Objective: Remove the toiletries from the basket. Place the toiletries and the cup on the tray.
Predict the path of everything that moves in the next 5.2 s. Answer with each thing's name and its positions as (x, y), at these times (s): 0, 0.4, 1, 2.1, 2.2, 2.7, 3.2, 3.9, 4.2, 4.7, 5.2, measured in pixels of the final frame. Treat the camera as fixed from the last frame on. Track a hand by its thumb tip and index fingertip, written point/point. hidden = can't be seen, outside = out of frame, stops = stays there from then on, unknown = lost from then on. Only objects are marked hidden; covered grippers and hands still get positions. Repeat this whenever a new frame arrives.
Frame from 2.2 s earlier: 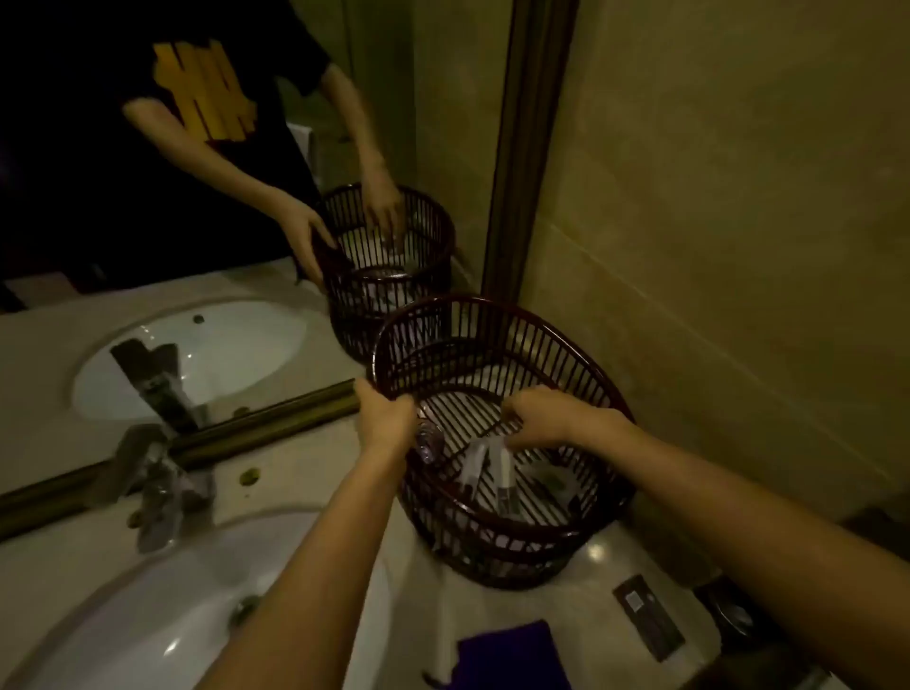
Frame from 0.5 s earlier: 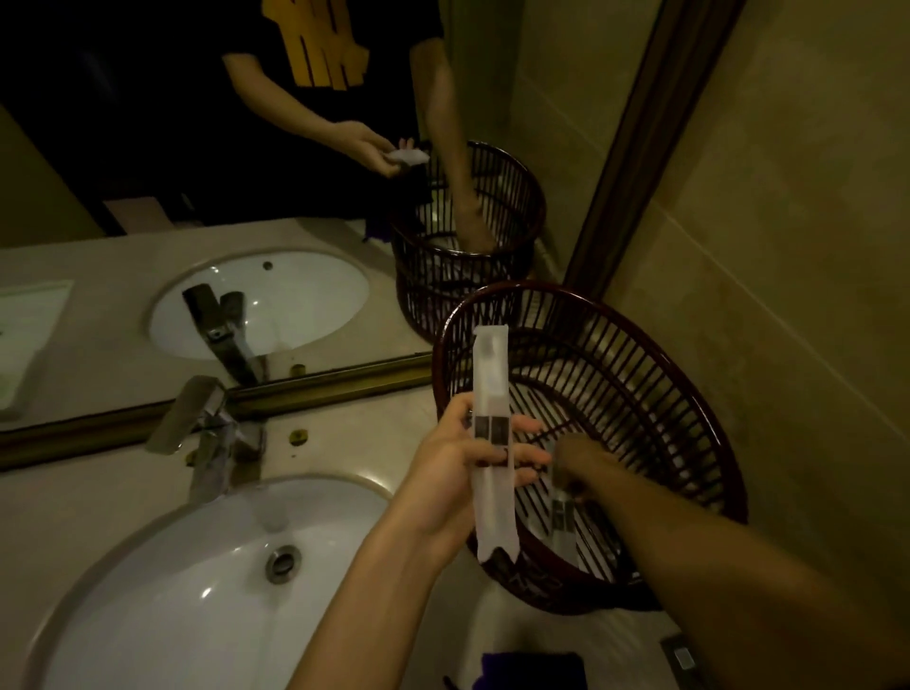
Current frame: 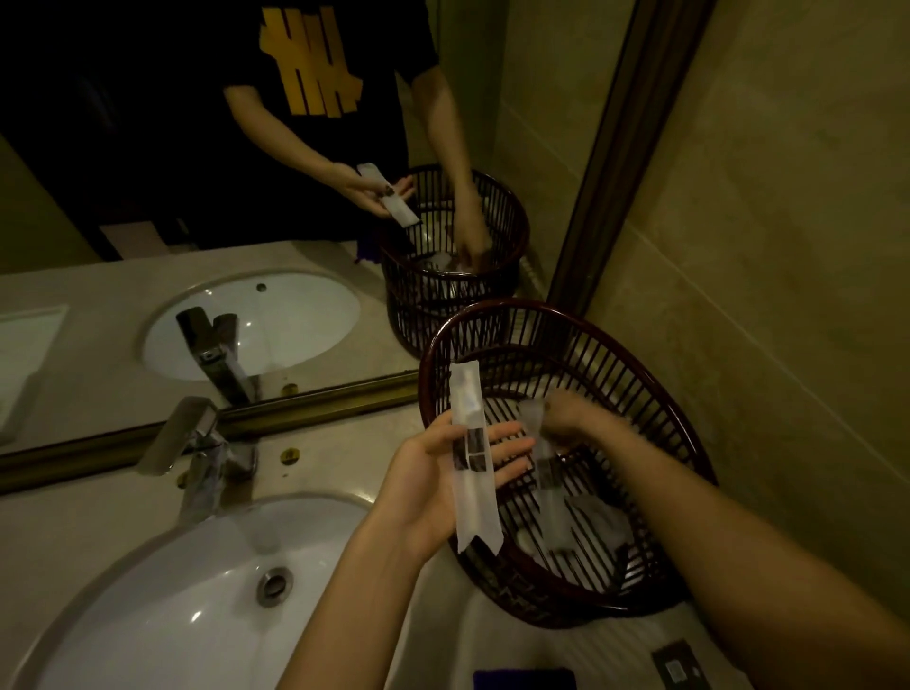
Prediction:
wrapped toothbrush packet: (473, 455) (471, 453) (454, 458) (448, 455) (431, 448) (468, 476) (474, 472) (463, 481) (460, 482) (445, 498) (300, 613)
wrapped comb packet: (547, 474) (502, 417) (469, 468) (438, 473) (422, 471) (467, 493) (469, 492) (453, 505) (448, 500) (430, 522) outside
small white sachet: (603, 521) (603, 521) (605, 514) (446, 419) (426, 425) (460, 467) (470, 459) (450, 472) (453, 473) (434, 493) (263, 617)
small round white soap: (528, 541) (528, 541) (528, 541) (528, 541) (528, 541) (530, 469) (532, 397) (442, 480) (439, 477) (422, 498) (236, 640)
purple translucent cup: (476, 454) (476, 454) (476, 454) (476, 454) (476, 454) (476, 454) (476, 454) (476, 454) (475, 444) (473, 429) (500, 419)
left hand: (480, 431)/(496, 407) (445, 379)/(510, 404) (474, 437)/(491, 432) (462, 429)/(470, 417) (445, 437)/(449, 406) (476, 475)/(488, 437) (472, 417)/(499, 424) (479, 456)/(479, 434) (476, 456)/(478, 438) (461, 469)/(459, 447) (316, 582)/(324, 517)
right hand: (553, 436)/(550, 429) (509, 347)/(502, 340) (587, 498)/(586, 473) (504, 391)/(505, 352) (520, 393)/(520, 379) (525, 553)/(509, 524) (538, 402)/(531, 398) (494, 440)/(493, 399) (463, 466)/(458, 414) (462, 463)/(476, 407) (458, 456)/(511, 360)

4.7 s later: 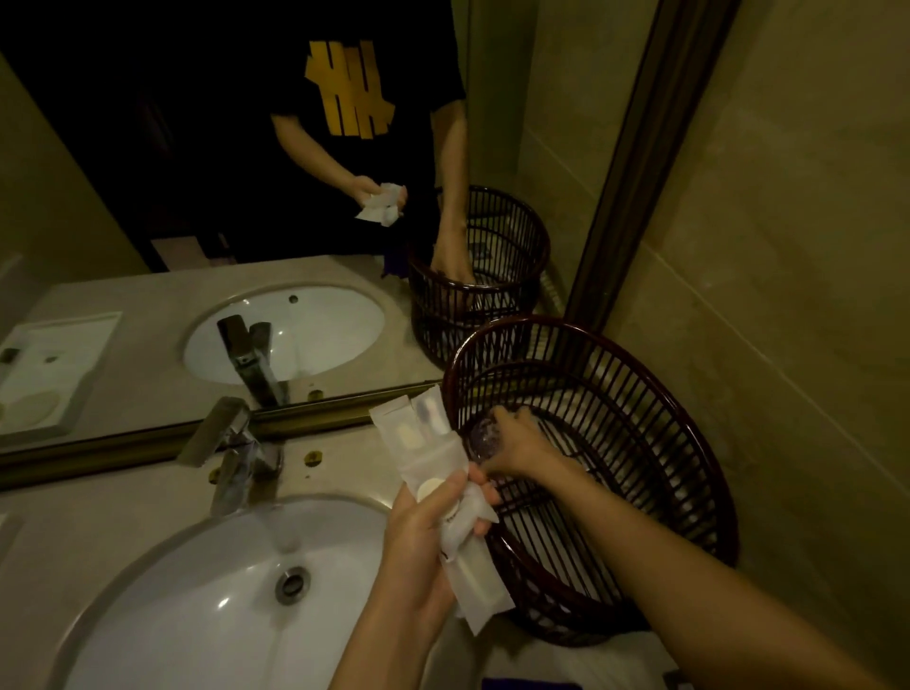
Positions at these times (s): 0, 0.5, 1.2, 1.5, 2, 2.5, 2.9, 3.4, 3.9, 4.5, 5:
wrapped toothbrush packet: (456, 498) (287, 619) outside hidden outside outside outside outside outside stops
wrapped comb packet: (439, 512) (307, 598) outside outside outside outside outside outside outside outside outside
small white sachet: (445, 491) (298, 580) outside outside outside outside outside outside outside outside outside
small round white soap: (434, 494) (237, 626) outside hidden outside outside outside outside outside outside hidden
purple translucent cup: (488, 438) (466, 452) outside outside outside outside stops
left hand: (472, 471)/(471, 450) (335, 563)/(344, 506) outside outside outside outside outside outside outside outside outside
right hand: (475, 470)/(491, 417) (468, 455)/(520, 368) outside outside outside outside outside outside outside outside outside

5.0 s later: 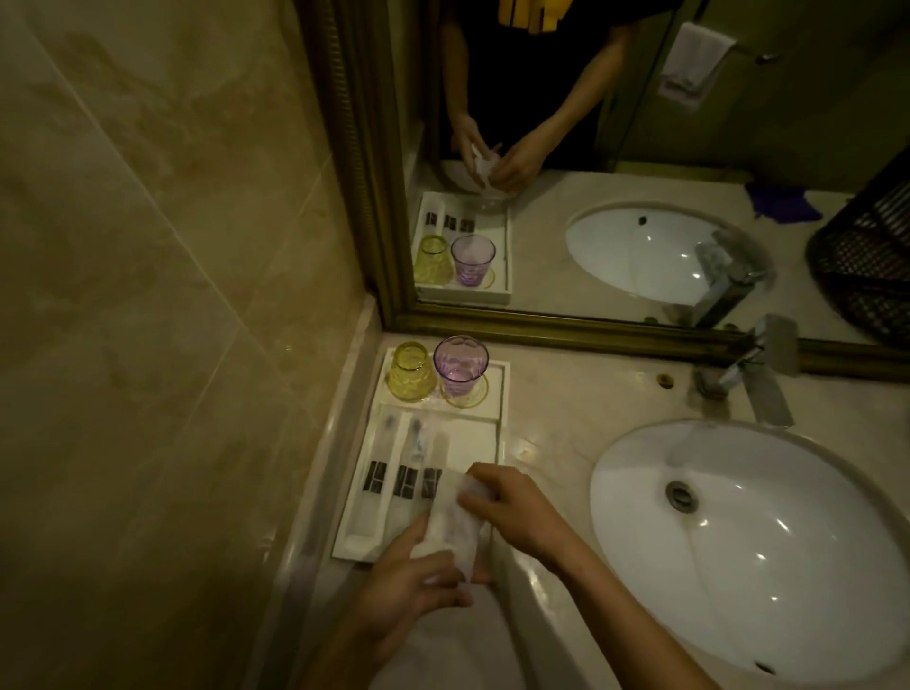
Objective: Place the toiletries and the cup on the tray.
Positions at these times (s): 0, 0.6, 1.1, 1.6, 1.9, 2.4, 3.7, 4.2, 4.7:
small white sachet: (455, 519) (469, 469) (473, 445) (471, 444) (471, 444) (471, 444) (473, 466) stops
small round white soap: hidden hidden (407, 554) (460, 537) (467, 521) (465, 545) hidden (469, 549) (469, 549)
left hand: (462, 560)/(456, 519) (415, 522)/(430, 522) (414, 531)/(432, 520) (467, 535)/(445, 491) (441, 528)/(433, 499) (457, 560)/(447, 516) (456, 525)/(456, 476) (432, 535)/(418, 485) (417, 549)/(398, 505)
right hand: (462, 497)/(470, 508) (489, 461)/(486, 467) (464, 485)/(472, 448) (450, 552)/(448, 534) (470, 531)/(469, 520) (476, 564)/(466, 547) (491, 447)/(500, 440) (477, 472)/(477, 446) (444, 505)/(428, 474)

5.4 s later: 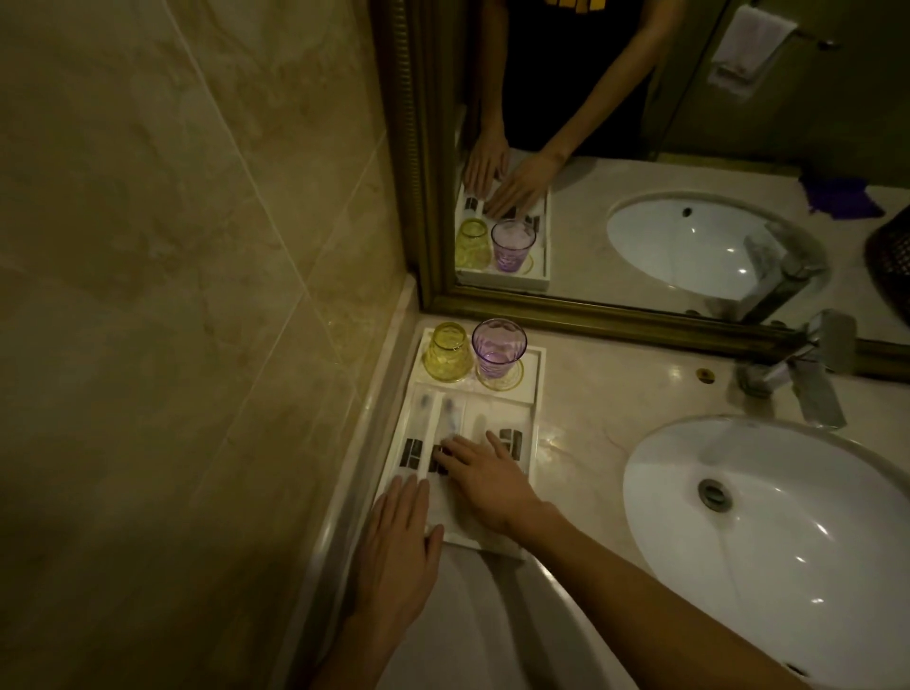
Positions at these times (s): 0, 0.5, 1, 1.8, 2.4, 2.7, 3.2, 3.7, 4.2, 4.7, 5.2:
purple translucent cup: (498, 349) (498, 349) (498, 349) (509, 350) (502, 380) (516, 368) (504, 356) (499, 360) stops
left hand: (441, 519)/(424, 488) (435, 548)/(432, 508) (443, 540)/(438, 504) (443, 488)/(431, 438) (483, 388)/(498, 370) (490, 388)/(483, 353) (465, 498)/(446, 452) (462, 495)/(447, 441) (463, 494)/(448, 439) (446, 508)/(427, 457) (458, 524)/(461, 474)
right hand: (462, 472)/(436, 440) (479, 468)/(458, 452) (491, 458)/(470, 431) (488, 370)/(526, 328) (545, 368)/(531, 372) (516, 351)/(519, 350) (495, 365)/(511, 333) (490, 373)/(507, 336) (494, 372)/(527, 326) (478, 526)/(471, 480) (496, 491)/(496, 456)

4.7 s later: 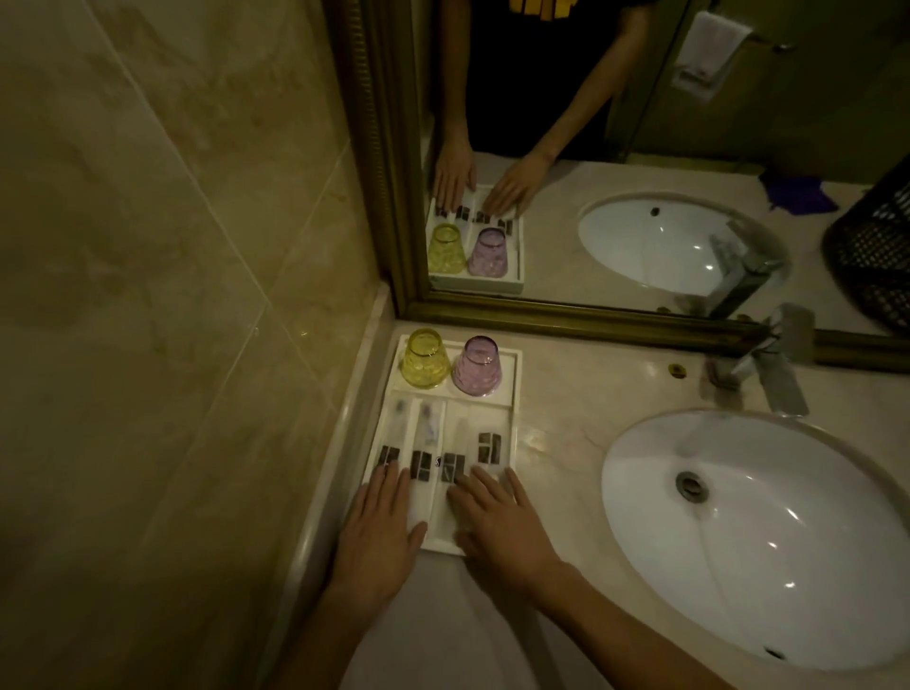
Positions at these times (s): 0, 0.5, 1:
left hand: (426, 516)/(405, 465) (439, 531)/(440, 480) (448, 536)/(450, 491)
right hand: (459, 532)/(450, 485) (475, 496)/(475, 461) (484, 522)/(485, 513)

